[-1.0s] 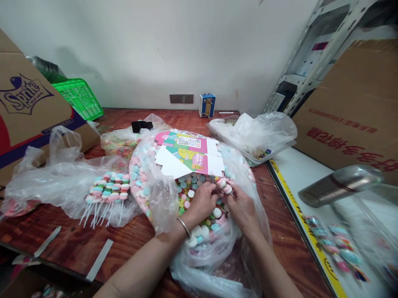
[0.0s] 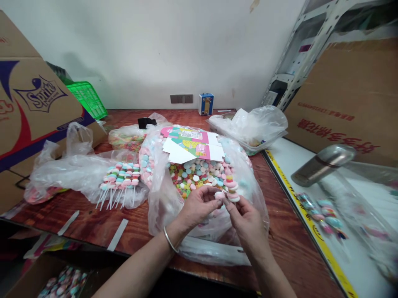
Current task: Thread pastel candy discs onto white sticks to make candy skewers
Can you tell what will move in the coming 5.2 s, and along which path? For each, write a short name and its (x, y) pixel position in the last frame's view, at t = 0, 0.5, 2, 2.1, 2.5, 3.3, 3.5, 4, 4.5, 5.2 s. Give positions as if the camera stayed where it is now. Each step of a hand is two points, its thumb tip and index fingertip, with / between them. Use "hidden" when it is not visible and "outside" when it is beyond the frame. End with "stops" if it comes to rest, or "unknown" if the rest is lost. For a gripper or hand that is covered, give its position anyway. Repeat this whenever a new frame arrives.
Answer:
pastel candy skewer: (232, 191) (226, 213) (189, 205) (123, 165) (123, 166) (123, 174) stops
pastel candy skewer: hidden hidden hidden hidden hidden (250, 222) (243, 218) (233, 197) (237, 201) (222, 175)
pink candy disc: (220, 196) (208, 187) hidden hidden hidden hidden hidden hidden hidden hidden
left hand: (225, 200)/(222, 192) (212, 191)/(210, 182) (174, 181)/(179, 173) (127, 156)/(133, 151) (128, 163)/(127, 163) (198, 174)/(199, 169) (208, 168)/(204, 161) (214, 184)/(220, 174) (201, 194)/(205, 188) (216, 180)/(216, 175)
right hand: (229, 201)/(224, 193) (235, 227)/(228, 212) (201, 224)/(200, 201) (216, 218)/(215, 201) (216, 245)/(214, 249) (251, 235)/(245, 227) (241, 227)/(235, 221) (233, 201)/(227, 200) (239, 204)/(235, 201) (216, 182)/(215, 181)

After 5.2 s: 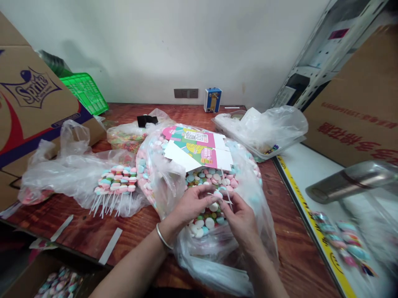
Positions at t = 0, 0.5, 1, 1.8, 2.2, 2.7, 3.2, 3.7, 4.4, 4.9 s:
pastel candy skewer: (226, 189) (228, 217) (227, 222) (208, 211) (211, 198) (210, 204) (212, 205) (212, 206) (207, 218) (204, 217)
pink and blue candy disc: (218, 195) (208, 196) (211, 198) (203, 204) hidden hidden hidden hidden hidden hidden
left hand: (218, 196)/(219, 189) (213, 199)/(204, 194) (214, 203)/(207, 194) (204, 213)/(206, 202) (183, 197)/(186, 185) (195, 192)/(195, 198) (194, 193)/(196, 197) (198, 192)/(197, 192) (188, 204)/(188, 205) (187, 203)/(187, 205)
right hand: (219, 197)/(218, 193) (238, 246)/(233, 222) (240, 251)/(233, 230) (217, 232)/(211, 216) (220, 213)/(217, 204) (222, 216)/(217, 219) (225, 221)/(221, 223) (221, 218)/(221, 220) (216, 228)/(215, 233) (214, 227)/(211, 231)

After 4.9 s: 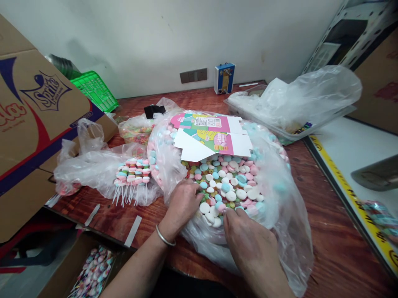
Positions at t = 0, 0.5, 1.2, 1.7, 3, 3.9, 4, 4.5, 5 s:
pastel candy skewer: (221, 207) (223, 206) (221, 196) (213, 181) (228, 203) (221, 199) (219, 198) stops
blue and white candy disc: hidden hidden hidden (203, 181) (208, 181) (213, 190) (214, 193) hidden hidden
left hand: (201, 193)/(201, 194) (207, 193)/(208, 191) (218, 202)/(217, 180) (204, 183)/(207, 180) (212, 182)/(208, 175) (213, 196)/(217, 185) (211, 199)/(217, 186) (194, 169)/(201, 160) (205, 180)/(206, 176)
right hand: (233, 218)/(230, 221) (234, 214)/(235, 223) (226, 205)/(220, 206) (215, 191)/(214, 194) (240, 217)/(235, 206) (230, 210)/(225, 203) (223, 206)/(219, 207) (224, 202)/(223, 212) (226, 206)/(223, 213)

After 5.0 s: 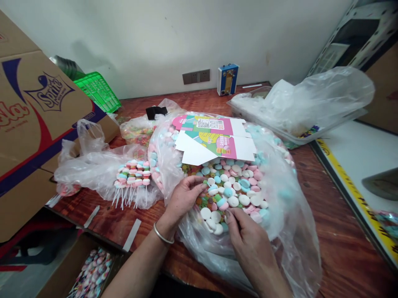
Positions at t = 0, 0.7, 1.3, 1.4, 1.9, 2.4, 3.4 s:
pastel candy skewer: (220, 201) (220, 199) (223, 202) (224, 203) (216, 202) (235, 191) (282, 195)
left hand: (207, 184)/(208, 180) (195, 172)/(201, 163) (209, 185)/(210, 183) (210, 187)/(212, 186) (207, 182)/(214, 186) (214, 182)/(221, 177) (250, 207)/(247, 196)
right hand: (228, 213)/(224, 220) (228, 212)/(226, 222) (231, 215)/(228, 226) (232, 216)/(228, 226) (224, 224)/(218, 227) (231, 202)/(226, 204) (249, 205)/(247, 194)

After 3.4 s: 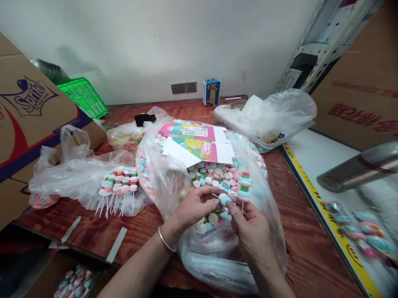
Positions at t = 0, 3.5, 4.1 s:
pastel candy skewer: (244, 188) (112, 178) (112, 178)
left hand: (227, 203)/(226, 194) (169, 222)/(176, 205) (210, 198)/(212, 202)
right hand: (227, 202)/(226, 193) (239, 274)/(224, 258) (223, 197)/(220, 198)

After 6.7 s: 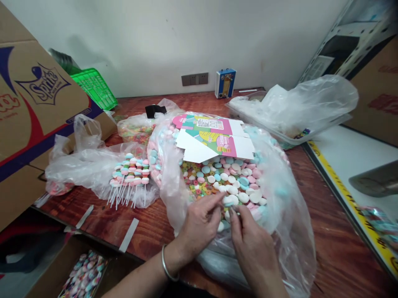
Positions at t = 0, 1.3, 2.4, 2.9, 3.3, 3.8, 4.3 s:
pastel candy skewer: (230, 200) (222, 195) (220, 176) (260, 186) (257, 184) (238, 198) (233, 198)
blue and white candy disc: hidden hidden hidden (232, 189) (234, 189) (219, 176) (221, 184)
left hand: (217, 207)/(227, 193) (210, 183)/(207, 183) (211, 177)/(214, 178) (230, 178)/(232, 174) (241, 193)/(235, 186) (222, 181)/(217, 174) (224, 189)/(223, 181)
right hand: (234, 213)/(231, 214) (231, 205)/(226, 204) (220, 186)/(219, 189) (239, 194)/(233, 188) (238, 189)/(234, 187) (252, 218)/(246, 201) (246, 219)/(239, 204)

